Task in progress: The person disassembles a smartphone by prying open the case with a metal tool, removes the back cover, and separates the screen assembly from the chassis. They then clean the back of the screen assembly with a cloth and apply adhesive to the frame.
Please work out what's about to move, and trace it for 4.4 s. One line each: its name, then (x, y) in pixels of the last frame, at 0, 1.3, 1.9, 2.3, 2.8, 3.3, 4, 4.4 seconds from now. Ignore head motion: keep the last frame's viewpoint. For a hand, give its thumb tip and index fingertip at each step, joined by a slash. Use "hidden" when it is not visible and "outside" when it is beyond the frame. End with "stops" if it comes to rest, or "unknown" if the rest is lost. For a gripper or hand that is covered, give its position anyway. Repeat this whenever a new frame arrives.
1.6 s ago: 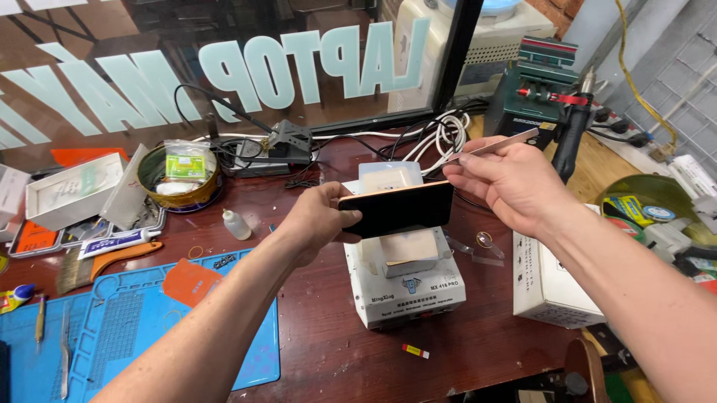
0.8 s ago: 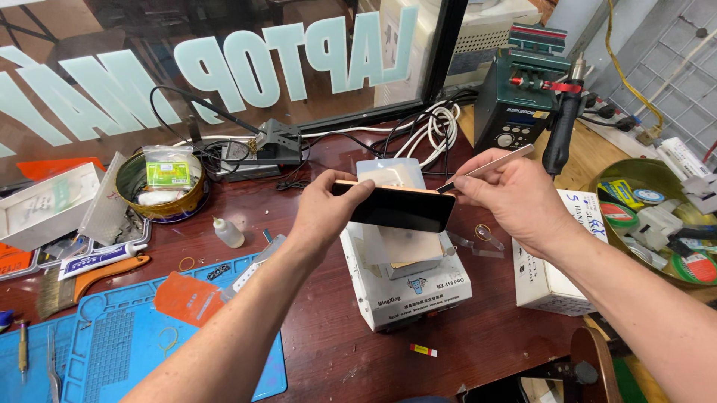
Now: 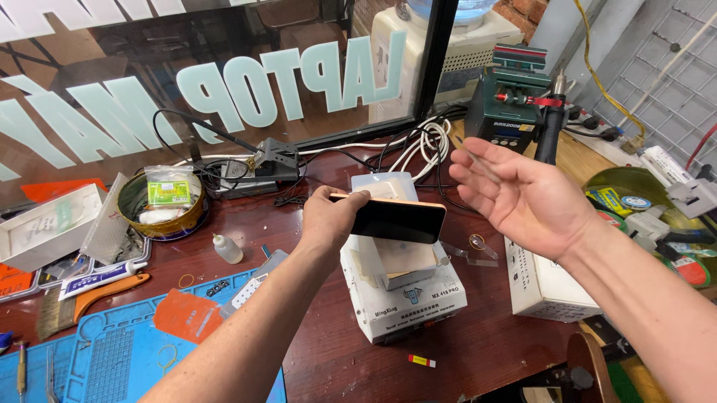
flat metal pry tool: (477, 161) (475, 181) (472, 208) (471, 202) (489, 184) (495, 185) (487, 202) (467, 216)
left hand: (365, 196)/(349, 199) (368, 194)/(352, 198) (378, 200)/(356, 195) stops
right hand: (491, 168)/(470, 146) (452, 193)/(455, 191) (449, 208)/(455, 205) (450, 205)/(456, 203) (469, 192)/(472, 191) (472, 192)/(474, 190) (462, 210)/(468, 207) (452, 212)/(460, 207)

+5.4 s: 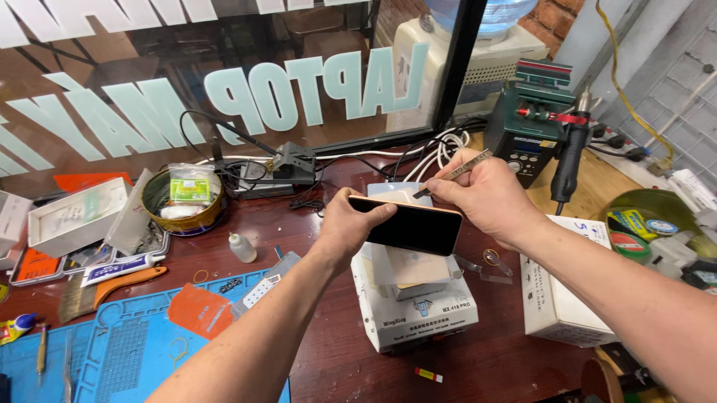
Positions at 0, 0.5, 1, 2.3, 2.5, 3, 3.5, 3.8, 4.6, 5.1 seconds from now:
smartphone (screen and battery assembly): (407, 226) (403, 225) (402, 225) (425, 217) (422, 219) (413, 204) (446, 193) (395, 190) (384, 214) (389, 220)
flat metal pry tool: (455, 172) (442, 182) (427, 176) (456, 151) (446, 159) (412, 188) (510, 129) (497, 160) (480, 171) (471, 190)
left hand: (392, 208)/(370, 203) (393, 206)/(370, 203) (388, 206)/(372, 199) (386, 179)/(392, 185) (386, 180)/(392, 190) (406, 180)/(404, 182) (414, 149)/(421, 150) (414, 149)/(408, 160) (399, 173)/(398, 184) (419, 195)/(409, 193)
right hand: (432, 184)/(439, 183) (421, 195)/(427, 195) (407, 190)/(414, 189) (426, 162)/(428, 163) (415, 169)/(417, 170) (400, 173)/(411, 176) (468, 126)/(478, 130) (464, 159)/(469, 163) (455, 172)/(456, 171) (444, 191)/(446, 195)

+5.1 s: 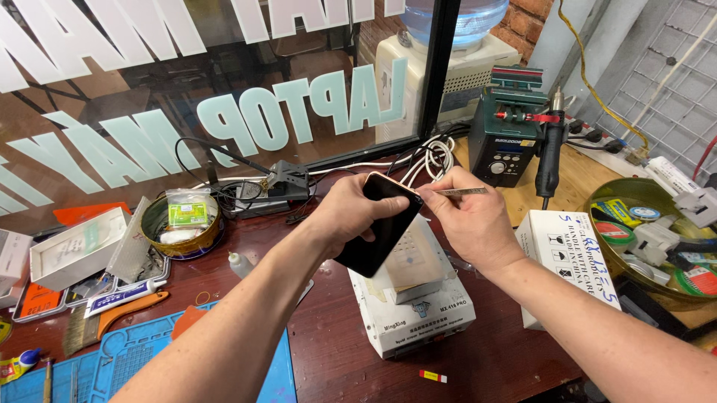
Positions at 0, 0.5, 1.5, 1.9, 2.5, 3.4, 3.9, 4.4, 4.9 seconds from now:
smartphone (screen and battery assembly): (379, 227) (390, 207) (395, 212) (396, 210) (402, 200) (405, 220) (376, 227) (410, 231) (407, 231)
flat metal pry tool: (455, 193) (478, 182) (442, 143) (442, 152) (491, 130) (484, 178) (481, 199) (484, 197) (485, 205)
left hand: (405, 201)/(396, 200) (350, 155)/(365, 162) (349, 154)/(381, 170) (385, 163)/(394, 167) (419, 166)/(410, 163) (431, 199)/(408, 192) (434, 240)/(428, 226) (419, 245)/(404, 220) (403, 237)/(382, 217)
right hand: (429, 195)/(432, 199) (457, 182)/(454, 185) (413, 149)/(401, 148) (411, 158)/(404, 154) (451, 139)/(444, 139) (435, 178)/(430, 165) (460, 217)/(460, 221) (462, 207)/(453, 216) (460, 218)/(452, 216)

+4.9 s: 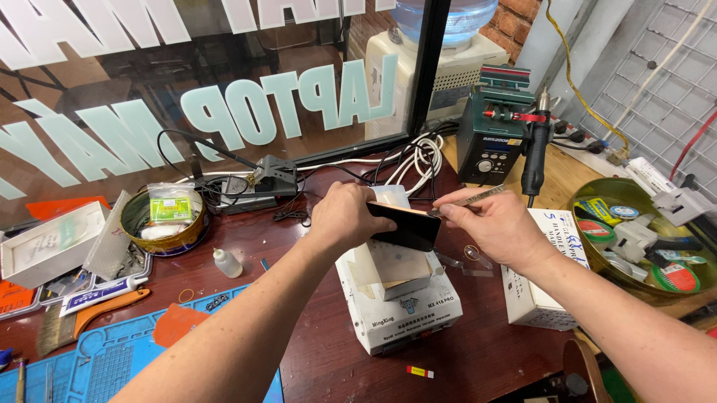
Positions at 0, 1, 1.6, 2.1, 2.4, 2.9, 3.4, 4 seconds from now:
smartphone (screen and battery assembly): (394, 225) (396, 225) (397, 222) (384, 222) (385, 218) (377, 216) stops
flat metal pry tool: (470, 199) hidden hidden (425, 189) (430, 152) (390, 169) (381, 194) (366, 163)
left hand: (391, 230)/(371, 211) (392, 229)/(371, 208) (391, 228)/(369, 213) (362, 218)/(356, 212) (353, 216)/(351, 209) (352, 220)/(352, 205) stops
right hand: (446, 212)/(439, 210) (429, 223)/(419, 212) (413, 207)/(406, 201) (414, 202)/(409, 202) (409, 169)/(403, 163) (370, 182)/(372, 183) (363, 199)/(364, 193) (346, 180)/(348, 180)

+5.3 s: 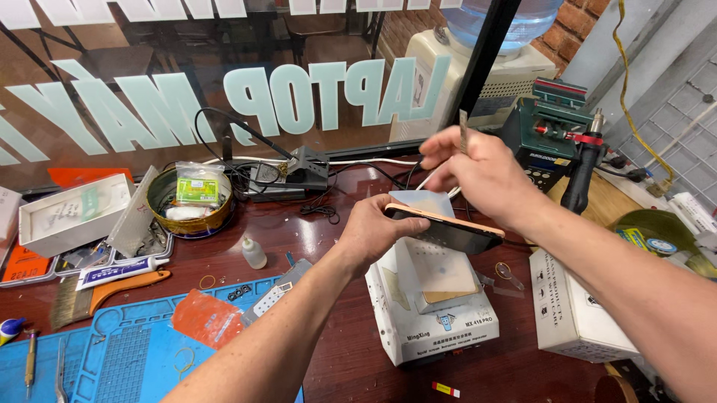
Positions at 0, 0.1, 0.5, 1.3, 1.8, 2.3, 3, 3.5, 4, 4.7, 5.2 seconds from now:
smartphone (screen and battery assembly): (445, 229) (445, 226) (436, 208) (432, 239) (413, 232) (429, 236) (408, 241) (412, 253) (413, 252) (410, 253) (376, 239)
flat metal pry tool: (463, 134) (464, 146) (469, 192) (482, 165) (474, 182) (466, 210) (465, 171) (480, 227) (472, 232) (471, 203) (401, 220)
left hand: (424, 226)/(416, 218) (425, 223)/(416, 213) (445, 190)/(403, 166) (457, 217)/(415, 166) (434, 243)/(408, 161) (426, 265)/(431, 199) (421, 267)/(397, 196) (421, 279)/(397, 231) (422, 280)/(398, 233) (418, 276)/(396, 234) (361, 194)/(365, 203)
right hand: (445, 175)/(427, 169) (443, 201)/(431, 190) (448, 205)/(450, 204) (464, 182)/(449, 181) (457, 206)/(443, 200) (465, 243)/(438, 203) (454, 188)/(441, 203) (467, 224)/(454, 227) (457, 228)/(445, 230) (458, 198)/(449, 202) (375, 221)/(371, 234)

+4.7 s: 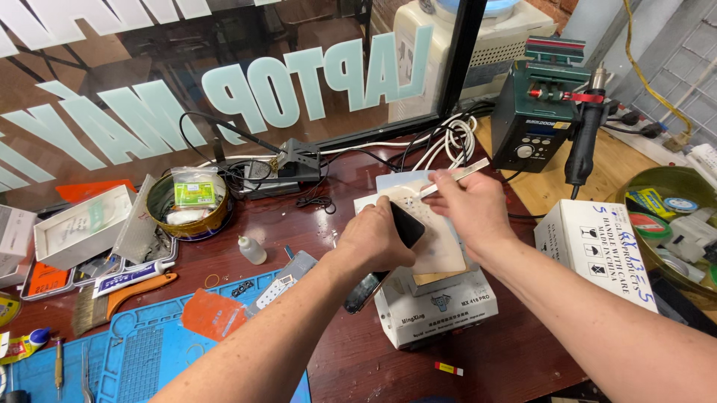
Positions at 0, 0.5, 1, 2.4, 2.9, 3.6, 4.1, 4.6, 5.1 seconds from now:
smartphone (screen and battery assembly): (397, 235) (356, 225) (288, 259) (229, 292) (212, 291) (229, 290) (237, 290) (265, 288) (285, 290)
flat metal pry tool: (455, 178) (383, 203) (313, 226) (332, 253) (321, 252) (325, 252) (293, 248) (319, 229) (317, 234)
rose-gold phone frame: hidden (358, 205) (305, 247) (319, 267) (313, 265) (315, 274) stops
left hand: (405, 258)/(383, 217) (337, 179)/(346, 189) (276, 228)/(281, 233) (204, 263)/(233, 261) (174, 275)/(201, 266) (215, 292)/(225, 268) (231, 295)/(239, 265) (249, 276)/(264, 268) (269, 272)/(281, 261)
right hand: (440, 174)/(433, 180) (348, 207)/(350, 220) (296, 238)/(296, 242) (326, 267)/(327, 269) (317, 263)/(320, 264) (319, 265)/(322, 267) (282, 260)/(287, 272) (309, 247)/(304, 244) (307, 251)/(305, 250)

